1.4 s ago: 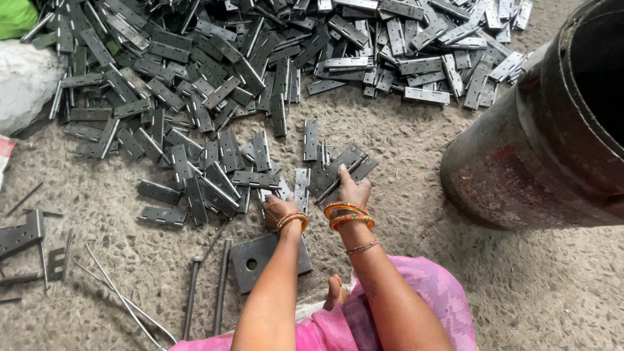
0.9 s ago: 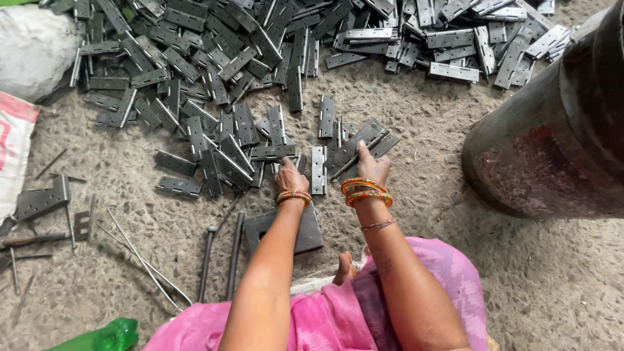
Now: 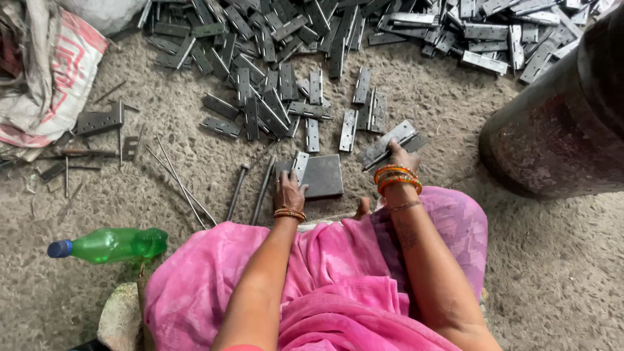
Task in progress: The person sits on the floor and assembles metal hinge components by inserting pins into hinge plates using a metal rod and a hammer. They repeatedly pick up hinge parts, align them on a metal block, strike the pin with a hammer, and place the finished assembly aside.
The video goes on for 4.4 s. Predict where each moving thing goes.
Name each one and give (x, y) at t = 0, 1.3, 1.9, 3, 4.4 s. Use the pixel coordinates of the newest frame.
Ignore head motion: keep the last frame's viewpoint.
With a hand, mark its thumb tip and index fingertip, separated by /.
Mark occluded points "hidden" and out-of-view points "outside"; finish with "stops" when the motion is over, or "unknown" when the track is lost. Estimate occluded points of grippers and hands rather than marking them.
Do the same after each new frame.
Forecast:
stack of metal hinges: (390, 146) (351, 161) (335, 169) (334, 161) (376, 133)
steel butt hinge: (299, 167) (290, 166) (326, 163) hidden hidden
left hand: (306, 182)/(292, 168) (288, 183)/(282, 179) (318, 174)/(312, 177) (337, 188)/(329, 171) (304, 128)/(301, 124)
right hand: (391, 136)/(391, 139) (345, 150)/(347, 148) (317, 163)/(324, 163) (336, 141)/(329, 150) (383, 109)/(378, 113)

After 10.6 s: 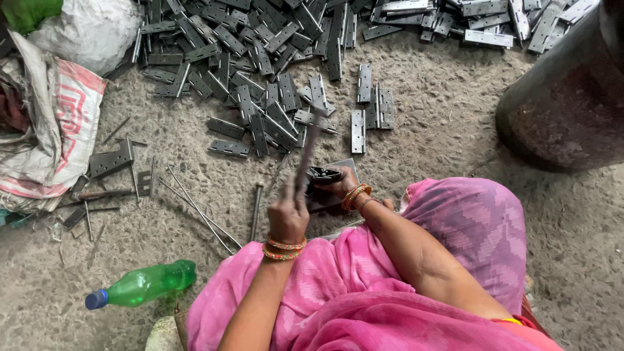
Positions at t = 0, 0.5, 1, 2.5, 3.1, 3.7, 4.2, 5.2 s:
steel striking rod: (306, 159) (280, 193) (281, 196) (268, 193) stops
stack of metal hinges: (323, 179) (329, 170) (589, 32) hidden hidden hidden hidden hidden
steel butt hinge: (317, 122) (317, 122) (317, 122) (317, 121) (299, 168) (279, 141) (341, 180) hidden
left hand: (295, 187)/(290, 178) (278, 197)/(272, 203) (284, 202)/(276, 209) (304, 192)/(301, 191) (303, 182)/(317, 182) (296, 159)/(286, 153) (341, 194)/(331, 189) (308, 175)/(301, 173)
right hand: (314, 185)/(313, 172) (316, 169)/(319, 160) (567, 58)/(598, 47) (327, 141)/(330, 123) (311, 178)/(311, 171) (350, 167)/(343, 163) (331, 167)/(331, 175) (338, 171)/(338, 169)

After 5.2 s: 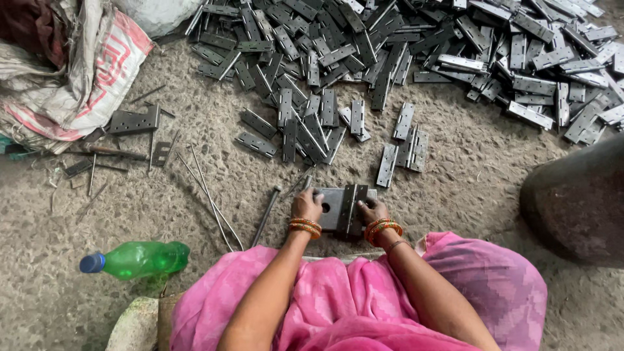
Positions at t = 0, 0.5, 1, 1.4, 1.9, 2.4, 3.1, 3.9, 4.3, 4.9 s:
stack of metal hinges: (355, 210) (357, 214) (351, 208) (351, 205) (352, 197) (350, 199) (352, 201) (354, 211) (351, 214) (350, 207)
steel butt hinge: (290, 140) (288, 135) (295, 174) (293, 154) (341, 212) (357, 197) hidden hidden hidden hidden
left hand: (324, 192)/(318, 188) (298, 152)/(282, 132) (303, 168)/(303, 169) (306, 170)/(294, 160) (336, 216)/(330, 202) (354, 210)/(350, 200) (341, 201)/(339, 190) (329, 175)/(322, 171) (320, 147)/(291, 138) (310, 152)/(306, 144)
right hand: (354, 196)/(354, 194) (365, 192)/(374, 184) (360, 189)/(365, 181) (366, 191)/(366, 182) (345, 187)/(341, 190) (364, 179)/(351, 183) (368, 180)/(367, 177) (366, 198)/(373, 191) (358, 202)/(370, 191) (364, 198)/(373, 187)

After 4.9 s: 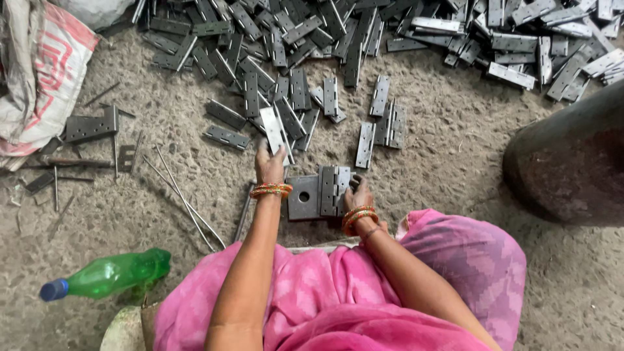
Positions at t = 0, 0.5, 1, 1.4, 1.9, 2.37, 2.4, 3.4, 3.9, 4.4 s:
steel striking rod: (244, 213) (244, 213) (244, 213) (244, 213) (244, 213) (244, 213) (244, 213) (244, 213) (244, 213) (277, 194)
stack of metal hinges: (334, 190) (332, 187) (332, 182) (335, 205) (328, 188) (334, 188) (333, 188) (343, 169) (336, 181) (332, 181)
steel butt hinge: (273, 131) (300, 181) (338, 189) (326, 191) hidden hidden hidden hidden hidden hidden
left hand: (283, 140)/(278, 131) (298, 197)/(291, 186) (338, 192)/(325, 190) (316, 188)/(313, 188) (308, 182)/(306, 182) (334, 199)/(324, 193) (331, 196)/(321, 189) (332, 179)/(315, 150) (274, 199)/(269, 186) (273, 218)/(266, 218)
right hand: (347, 181)/(355, 168) (347, 180)/(353, 168) (331, 173)/(333, 168) (325, 184)/(324, 172) (350, 169)/(351, 160) (349, 163)/(356, 169) (347, 164)/(355, 169) (348, 164)/(344, 154) (321, 181)/(327, 162) (318, 183)/(324, 165)

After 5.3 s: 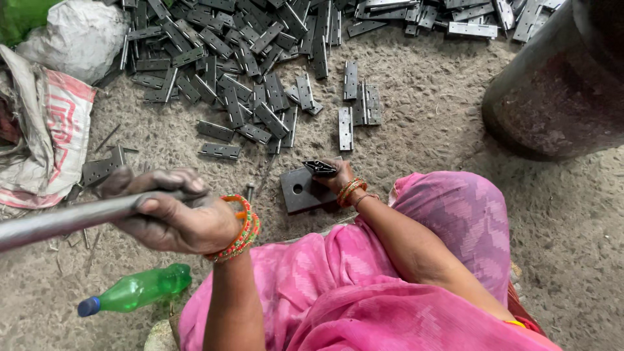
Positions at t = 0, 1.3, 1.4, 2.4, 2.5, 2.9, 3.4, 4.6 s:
steel striking rod: (83, 215) (193, 91) (49, 115) (302, 143) (316, 172) (272, 189) (277, 197) (285, 185)
stack of metal hinges: (321, 174) (325, 173) (326, 172) (333, 172) (332, 173) (336, 170) (362, 129) hidden
left hand: (167, 201)/(162, 182) (233, 162)/(235, 148) (177, 162)/(182, 141) (304, 189)/(291, 170) (314, 192)/(303, 180) (277, 202)/(276, 204) (278, 209)/(270, 203) (307, 194)/(305, 192)
right hand: (313, 177)/(313, 163) (315, 175)/(317, 165) (315, 175)/(316, 164) (318, 177)/(321, 165) (318, 176)/(319, 163) (325, 176)/(331, 163) (364, 117)/(364, 122) (371, 91)/(382, 83)

